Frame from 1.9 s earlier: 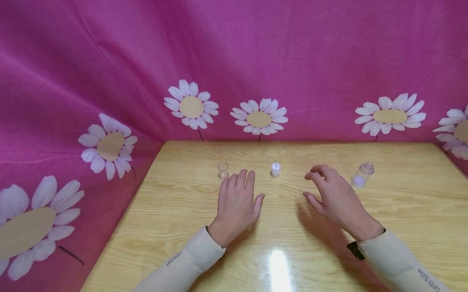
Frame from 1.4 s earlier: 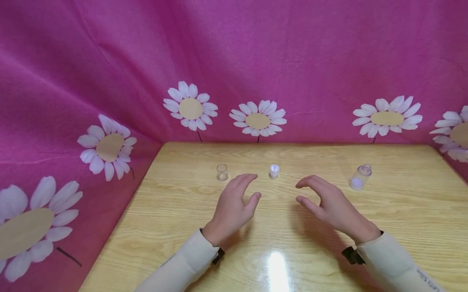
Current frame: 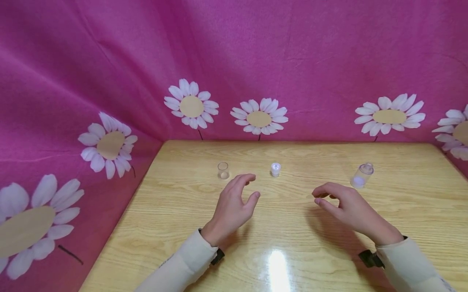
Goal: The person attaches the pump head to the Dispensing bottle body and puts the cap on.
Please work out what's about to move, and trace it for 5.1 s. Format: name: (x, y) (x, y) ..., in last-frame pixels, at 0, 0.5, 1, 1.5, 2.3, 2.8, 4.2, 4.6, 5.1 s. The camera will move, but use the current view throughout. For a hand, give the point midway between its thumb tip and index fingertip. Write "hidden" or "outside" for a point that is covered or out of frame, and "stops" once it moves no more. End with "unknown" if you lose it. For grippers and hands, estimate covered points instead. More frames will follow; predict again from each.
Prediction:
clear plastic bottle body: (363, 175) (363, 175) (363, 175) (363, 175) (361, 174) (362, 173) (356, 173) (347, 175) (337, 176)
right hand: (312, 197) (321, 196) (340, 187) (350, 179) (365, 163) (357, 168) (348, 171) (340, 174) (331, 175)

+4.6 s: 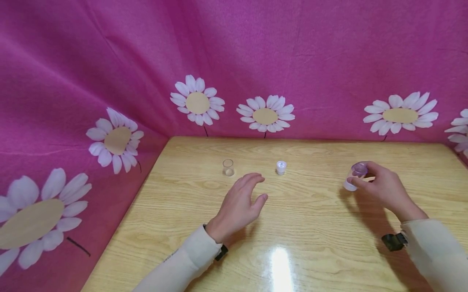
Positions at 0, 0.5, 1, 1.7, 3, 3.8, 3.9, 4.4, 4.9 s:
clear plastic bottle body: (355, 175) (345, 176) (335, 179) (323, 187) (317, 189) (317, 190) stops
right hand: (348, 173) (338, 175) (326, 178) (315, 185) (308, 186) (309, 189) stops

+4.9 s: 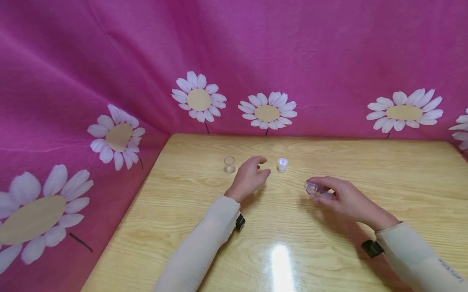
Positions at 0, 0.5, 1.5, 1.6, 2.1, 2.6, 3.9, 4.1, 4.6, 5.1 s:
clear plastic bottle body: (317, 190) (317, 188) (320, 191) (321, 191) (324, 195) (322, 197) (312, 199) stops
white pump head: (282, 165) (282, 165) (283, 164) (283, 163) (283, 162) (282, 163) (278, 163) (275, 166) (269, 167) (268, 168)
left hand: (269, 164) (274, 159) (281, 161) (282, 161) (285, 163) (285, 163) (281, 163) (279, 165) (274, 167) (272, 167)
right hand: (309, 189) (308, 186) (312, 188) (312, 189) (315, 192) (314, 195) (304, 196) (305, 195) (304, 195) (302, 197)

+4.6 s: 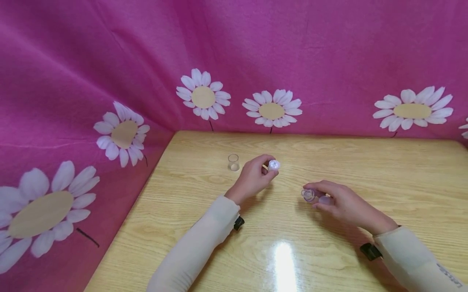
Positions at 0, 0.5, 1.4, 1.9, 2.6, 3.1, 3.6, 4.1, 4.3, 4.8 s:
clear plastic bottle body: (315, 197) (314, 199) (315, 193) (312, 190) (310, 186) (305, 185) (300, 187) stops
white pump head: (273, 165) (272, 167) (269, 171) (268, 173) (273, 176) (274, 178) (278, 182) (280, 183) (282, 181) (284, 186)
left hand: (278, 166) (276, 166) (276, 170) (274, 173) (279, 176) (280, 178) (283, 181) (283, 180) (284, 179) (286, 184)
right hand: (308, 194) (306, 196) (307, 190) (305, 187) (303, 183) (298, 183) (294, 184) stops

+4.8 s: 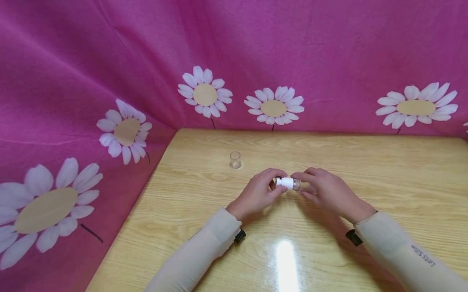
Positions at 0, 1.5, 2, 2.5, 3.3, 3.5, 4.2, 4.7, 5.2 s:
left hand: (288, 182) (289, 183) (289, 182) (294, 178) (290, 179) (291, 179) (288, 172) (288, 182) (290, 181)

